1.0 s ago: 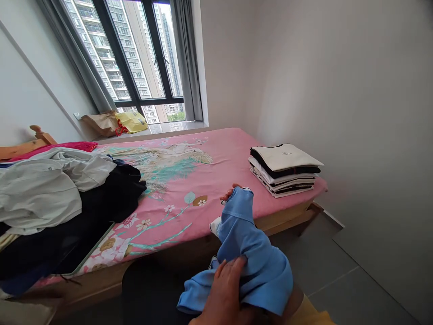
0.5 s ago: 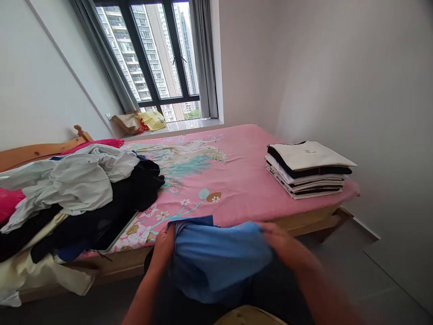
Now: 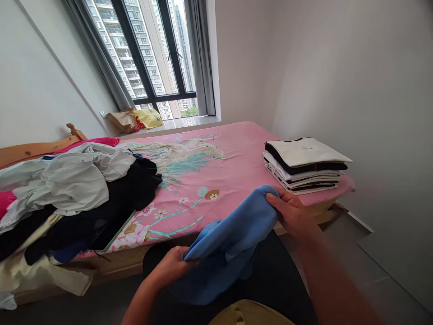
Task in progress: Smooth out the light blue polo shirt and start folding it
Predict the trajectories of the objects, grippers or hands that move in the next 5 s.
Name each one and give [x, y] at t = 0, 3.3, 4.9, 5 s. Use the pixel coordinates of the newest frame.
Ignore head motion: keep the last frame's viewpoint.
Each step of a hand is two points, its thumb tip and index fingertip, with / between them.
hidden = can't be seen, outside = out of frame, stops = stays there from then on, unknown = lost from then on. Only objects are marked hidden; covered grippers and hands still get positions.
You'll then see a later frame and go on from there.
light blue polo shirt: [229, 242] [226, 224] [230, 225] [230, 222]
left hand: [197, 259]/[194, 262] [187, 276]/[192, 271] [217, 282]/[218, 276] unknown
right hand: [266, 195]/[261, 197] [289, 208]/[291, 207] [258, 233]/[259, 231] [265, 227]/[267, 224]

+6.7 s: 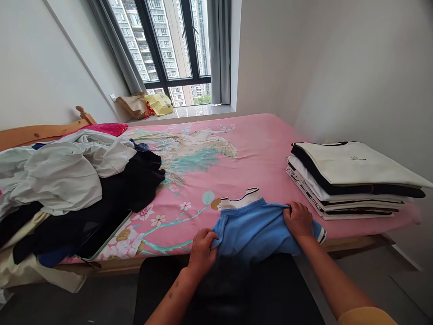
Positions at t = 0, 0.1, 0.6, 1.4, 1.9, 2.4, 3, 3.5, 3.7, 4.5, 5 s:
light blue polo shirt: [250, 233] [249, 234] [242, 239] [248, 283] [233, 305] [156, 268] [233, 217] [234, 223] [228, 237] [232, 219] [230, 219]
left hand: [212, 244]/[218, 239] [217, 243]/[217, 238] [206, 230]/[207, 228] [116, 245]/[127, 225] [35, 203]/[67, 200] [138, 126]/[137, 122] [181, 227]/[179, 224] [180, 263]/[181, 258] [156, 270]/[158, 271] [195, 225]/[190, 222] [191, 240]/[192, 220]
right hand: [288, 208]/[286, 205] [288, 209]/[286, 205] [283, 208]/[281, 205] outside/[393, 173] unknown

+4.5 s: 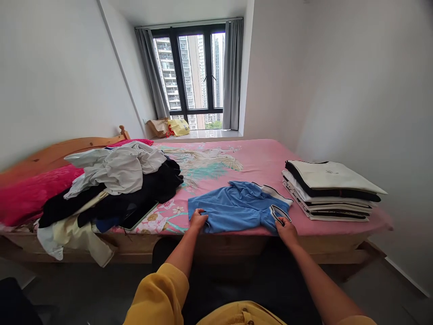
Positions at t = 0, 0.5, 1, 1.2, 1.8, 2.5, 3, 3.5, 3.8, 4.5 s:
left hand: [208, 211]/[205, 209] [206, 219]/[207, 207] [208, 217]/[205, 208] [207, 216]/[205, 208] [205, 217]/[204, 207] [207, 218]/[206, 210] [206, 221]/[205, 210] [210, 221]/[211, 219] [204, 226]/[205, 223] [204, 234]/[204, 229]
right hand: [276, 220]/[277, 219] [275, 222]/[275, 220] [276, 223]/[276, 221] [275, 222]/[276, 221] [247, 215]/[245, 213] [210, 217]/[206, 216] [209, 221]/[207, 219] [212, 222]/[209, 221] [247, 213]/[247, 209] [273, 213]/[266, 207]

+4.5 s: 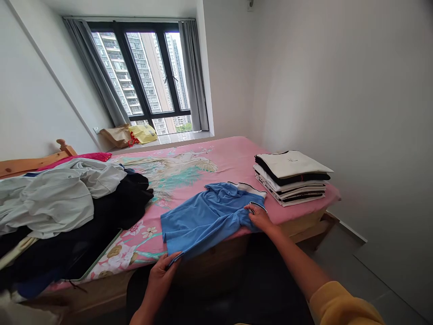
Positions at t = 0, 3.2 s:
light blue polo shirt: [210, 217] [210, 202]
left hand: [181, 259]/[182, 252] [164, 231]/[168, 233]
right hand: [251, 213]/[244, 208] [272, 204]/[266, 203]

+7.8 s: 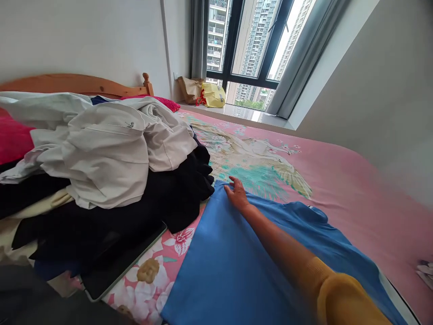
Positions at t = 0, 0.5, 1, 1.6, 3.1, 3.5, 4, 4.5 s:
light blue polo shirt: [260, 266] [271, 268] [291, 272] [293, 273] [329, 272] [339, 278] [343, 282] [331, 277]
right hand: [225, 188]/[227, 179] [302, 284]/[291, 263] outside outside outside outside outside outside

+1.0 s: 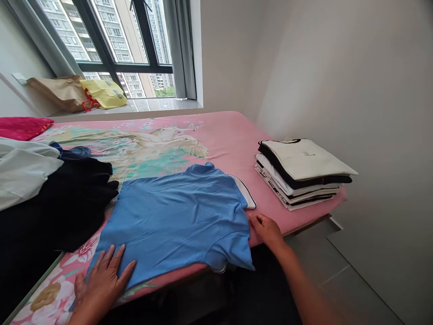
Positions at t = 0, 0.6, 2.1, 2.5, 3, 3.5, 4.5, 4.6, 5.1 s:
light blue polo shirt: [176, 221] [176, 221] [189, 207] [191, 206] [193, 207] [190, 208] [192, 206] stops
left hand: [129, 261]/[124, 249] [194, 235]/[188, 217] [235, 183]/[235, 186] [241, 180]/[230, 181] [242, 189]/[235, 176] [226, 177]/[223, 181] [222, 176]/[220, 175] [218, 170]/[216, 173] [220, 175]/[218, 176]
right hand: [250, 214]/[252, 223] [243, 209]/[246, 216] [247, 202]/[249, 193] [250, 206]/[242, 200] [247, 209]/[239, 205] [248, 206]/[245, 197] [248, 208]/[243, 206] [247, 208]/[243, 207] [247, 208]/[247, 209]

